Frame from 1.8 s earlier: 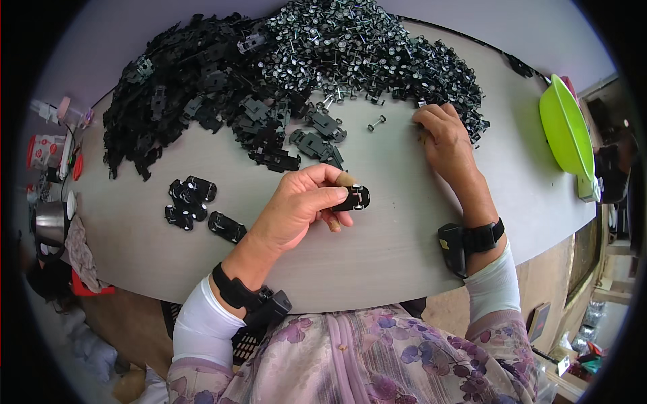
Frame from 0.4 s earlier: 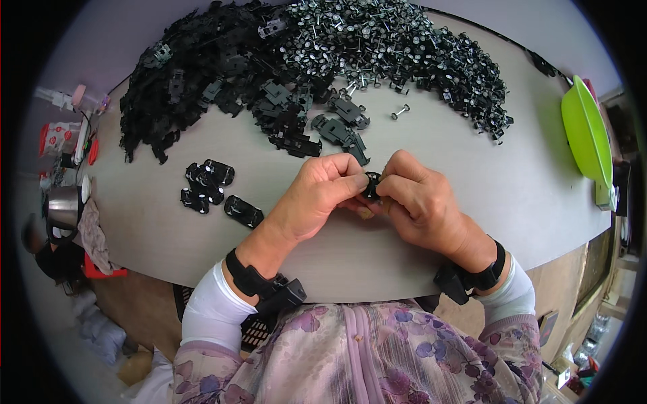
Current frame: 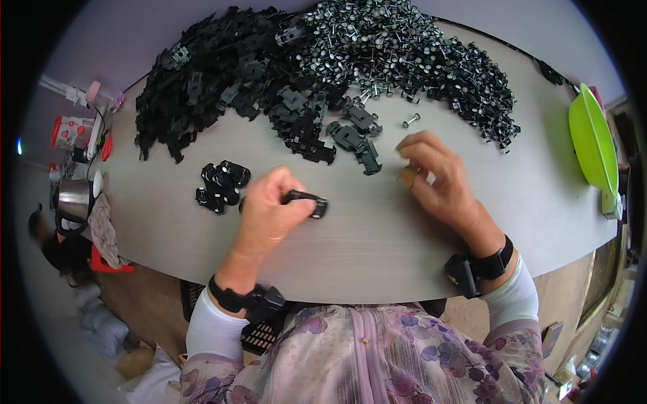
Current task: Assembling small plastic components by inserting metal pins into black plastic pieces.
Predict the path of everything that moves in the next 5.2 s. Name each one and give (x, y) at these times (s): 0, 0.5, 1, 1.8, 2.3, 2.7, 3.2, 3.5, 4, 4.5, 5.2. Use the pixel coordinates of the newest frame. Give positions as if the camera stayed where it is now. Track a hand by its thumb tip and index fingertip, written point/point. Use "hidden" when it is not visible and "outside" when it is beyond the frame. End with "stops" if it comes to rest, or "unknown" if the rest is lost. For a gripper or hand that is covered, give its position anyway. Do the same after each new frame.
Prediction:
black toy car chassis: (305, 204) (254, 188) stops
black toy car chassis: (358, 147) (355, 147) (383, 170) (378, 175) (376, 188) (384, 175) (378, 169) (381, 171) (380, 172) (383, 179) (379, 182)
metal axle with wheels: (410, 120) (412, 148) (421, 162) (396, 177) (390, 189) (393, 174) (389, 168) (392, 171) (390, 170) hidden hidden
small black wheeled motor: hidden hidden hidden hidden hidden hidden (443, 137) (441, 143) (440, 149) (394, 176) (382, 179)
left hand: (309, 202)/(285, 201) (359, 173)/(361, 156) (375, 185)/(376, 164) (388, 178)/(383, 176) (385, 190)/(383, 184) (386, 177)/(389, 179) (382, 176)/(385, 162) (383, 173)/(390, 164) (382, 167)/(388, 162) (372, 156)/(397, 168) (389, 190)/(375, 190)
right hand: (412, 177)/(403, 157) (424, 145)/(421, 143) (428, 166)/(415, 151) (404, 187)/(399, 170) (398, 196)/(400, 193) (457, 124)/(454, 107) (447, 142)/(444, 129) (446, 149)/(440, 136) (456, 148)/(447, 141) (410, 191)/(403, 185) (400, 196)/(397, 190)

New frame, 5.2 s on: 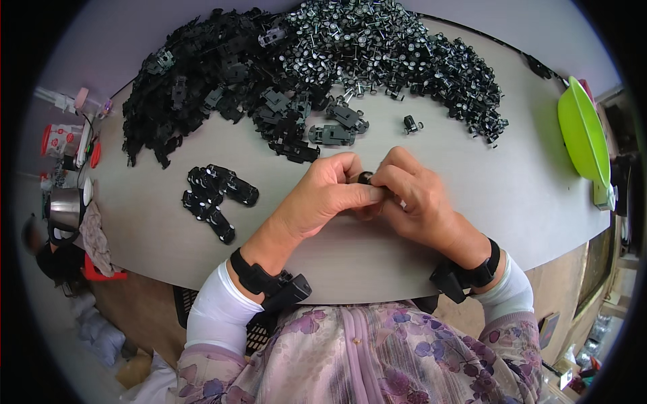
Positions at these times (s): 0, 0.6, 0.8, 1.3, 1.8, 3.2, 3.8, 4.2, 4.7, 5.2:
black toy car chassis: (364, 182) (215, 182) hidden hidden hidden hidden hidden hidden hidden hidden
black toy car chassis: (348, 117) (349, 116) (352, 120) (359, 130) (329, 124) (360, 190) (366, 181) (365, 178) (363, 180) (342, 193)
small black wheeled motor: (412, 124) (412, 124) (412, 124) (412, 124) (412, 124) (412, 124) (404, 135) (368, 175) (366, 178) hidden
left hand: (375, 189)/(360, 190) (219, 188)/(207, 181) (318, 160)/(314, 143) (347, 134)/(353, 116) (325, 107)/(329, 110) (364, 178)/(368, 182) (357, 154)/(376, 169) (356, 161)/(376, 168) (360, 162)/(360, 178) (346, 196)/(328, 190)
right hand: (386, 194)/(383, 189) (370, 114)/(357, 108) (377, 120)/(366, 114) (384, 129)/(371, 122) (370, 139)/(366, 126) (378, 203)/(387, 198) (407, 137)/(406, 126) (390, 184)/(382, 176) (387, 188)/(383, 185) (376, 195)/(367, 184)

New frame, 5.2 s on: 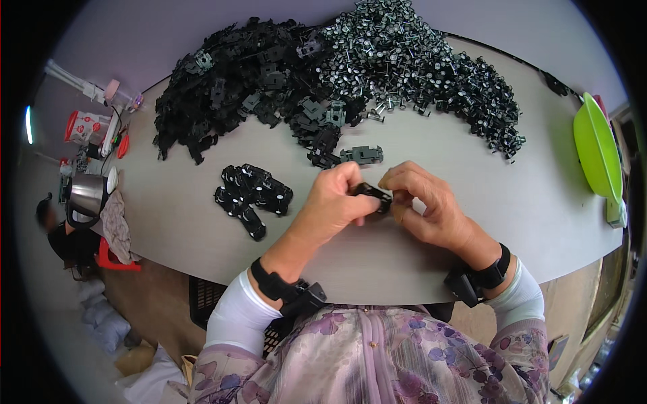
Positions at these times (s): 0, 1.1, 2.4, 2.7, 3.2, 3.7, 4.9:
black toy car chassis: (372, 197) hidden (276, 227) stops
black toy car chassis: (361, 155) (376, 143) (398, 176) (399, 172) (403, 178) (403, 190) (403, 184)
metal axle with wheels: hidden hidden (420, 173) (425, 179) (419, 180) (415, 191) (418, 182)
left hand: (375, 201)/(358, 194) (375, 148)/(379, 144) (389, 173)/(400, 162) (390, 174)/(400, 168) (401, 172)/(407, 177) (406, 188)/(406, 195) (395, 162)/(411, 178)
right hand: (402, 201)/(395, 191) (422, 171)/(416, 147) (427, 173)/(427, 163) (429, 190)/(428, 179) (421, 193)/(427, 188) (429, 185)/(432, 170) (460, 167)/(457, 160)

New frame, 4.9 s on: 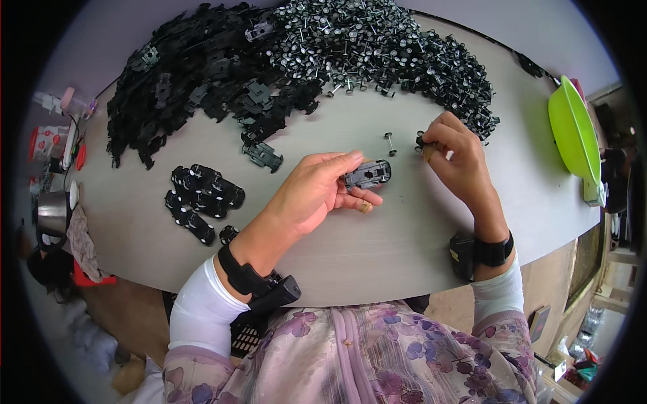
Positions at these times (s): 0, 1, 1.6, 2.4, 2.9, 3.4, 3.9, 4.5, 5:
black toy car chassis: (229, 236) (229, 236) (229, 236) (189, 289) hidden hidden hidden hidden hidden
black toy car chassis: (366, 175) (370, 188) (258, 199) (172, 262) hidden hidden hidden hidden hidden
black toy car chassis: (263, 156) (263, 156) (263, 156) (263, 156) (263, 156) (289, 155) (335, 171) (354, 169) (356, 172)
bunch of wheeled black chassis: (200, 192) (200, 192) (200, 192) (157, 255) hidden hidden hidden hidden hidden
metal axle with wheels: (390, 143) (390, 143) (392, 151) (391, 161) (389, 161) (390, 161) (393, 160) (378, 174) (373, 174)
small black wheeled motor: (423, 142) (376, 186) hidden hidden hidden hidden hidden hidden hidden
left hand: (355, 151)/(374, 166) (373, 173)/(370, 189) (263, 204)/(247, 206) (190, 271)/(174, 247) (203, 251)/(196, 226) (277, 162)/(289, 150) (338, 141)/(338, 144) (365, 172)/(367, 171) (357, 162)/(363, 168)
right hand: (429, 151)/(425, 144) (392, 196)/(384, 186) (397, 157)/(390, 137) (397, 167)/(392, 156) (396, 166)/(388, 151) (393, 169)/(387, 153) (397, 170)/(393, 153) (383, 185)/(376, 164) (379, 187)/(375, 171)

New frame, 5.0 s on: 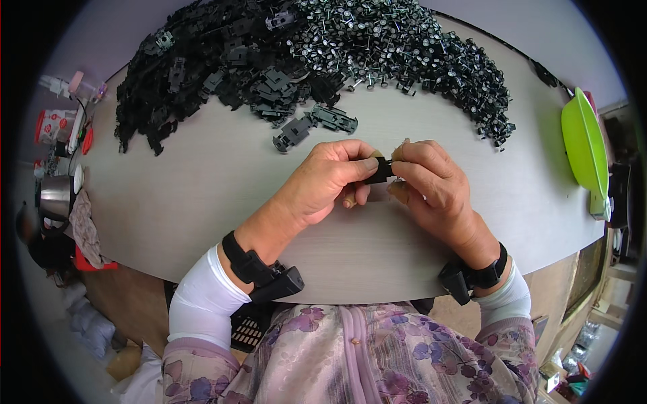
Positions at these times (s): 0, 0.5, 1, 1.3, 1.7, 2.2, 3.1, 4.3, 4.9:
black toy car chassis: (376, 170) (381, 181) (383, 171) (382, 174) (383, 172) (381, 168) (384, 179) (248, 172) (248, 172)
black toy car chassis: (293, 133) (293, 133) (293, 133) (293, 133) (293, 133) (293, 133) (293, 133) (311, 131) (348, 154)
small black wheeled motor: hidden hidden hidden hidden (423, 130) (421, 161) (389, 179) hidden hidden
left hand: (377, 160)/(382, 166) (378, 169)/(387, 175) (373, 163)/(379, 165) (373, 166)/(378, 170) (374, 162)/(381, 164) (372, 152)/(379, 163) (377, 163)/(379, 179) (306, 141)/(307, 119) (339, 156)/(344, 146)
right hand: (397, 186)/(395, 169) (388, 200)/(393, 180) (515, 138)/(515, 116) (474, 134)/(465, 109) (431, 145)/(424, 136) (430, 153)/(434, 142) (403, 192)/(399, 182) (436, 132)/(429, 116) (392, 100)/(381, 92)

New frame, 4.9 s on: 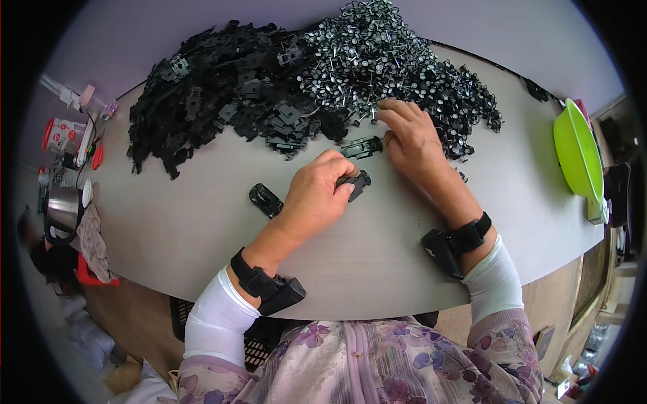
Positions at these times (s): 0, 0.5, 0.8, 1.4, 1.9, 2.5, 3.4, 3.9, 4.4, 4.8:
black toy car chassis: (355, 184) (354, 187) (347, 187) (340, 190) (365, 189) (366, 208) (374, 206) (374, 204) (372, 211) (377, 207)
black toy car chassis: (361, 147) (361, 154) (363, 155) (352, 171) (338, 165) stops
metal axle with wheels: hidden hidden hidden hidden (392, 192) (380, 208) (382, 206) (385, 202) hidden hidden
small black wheeled motor: hidden hidden hidden (429, 166) (429, 166) (429, 166) (428, 171) (414, 194) (381, 209) (382, 205)
left hand: (347, 186)/(351, 176) (346, 188)/(359, 165) (340, 189)/(353, 161) (341, 174)/(352, 162) (357, 194)/(364, 173) (370, 193)/(368, 198) (370, 189)/(377, 192) (366, 183)/(378, 185) (369, 190)/(389, 194) (370, 195)/(373, 204)
right hand: (393, 132)/(383, 125) (413, 157)/(409, 155) (404, 157)/(391, 139) (378, 165)/(368, 160) (404, 201)/(396, 189) (389, 214)/(381, 200) (437, 175)/(436, 173) (426, 192)/(427, 186) (391, 216)/(389, 211) (395, 216)/(392, 211)

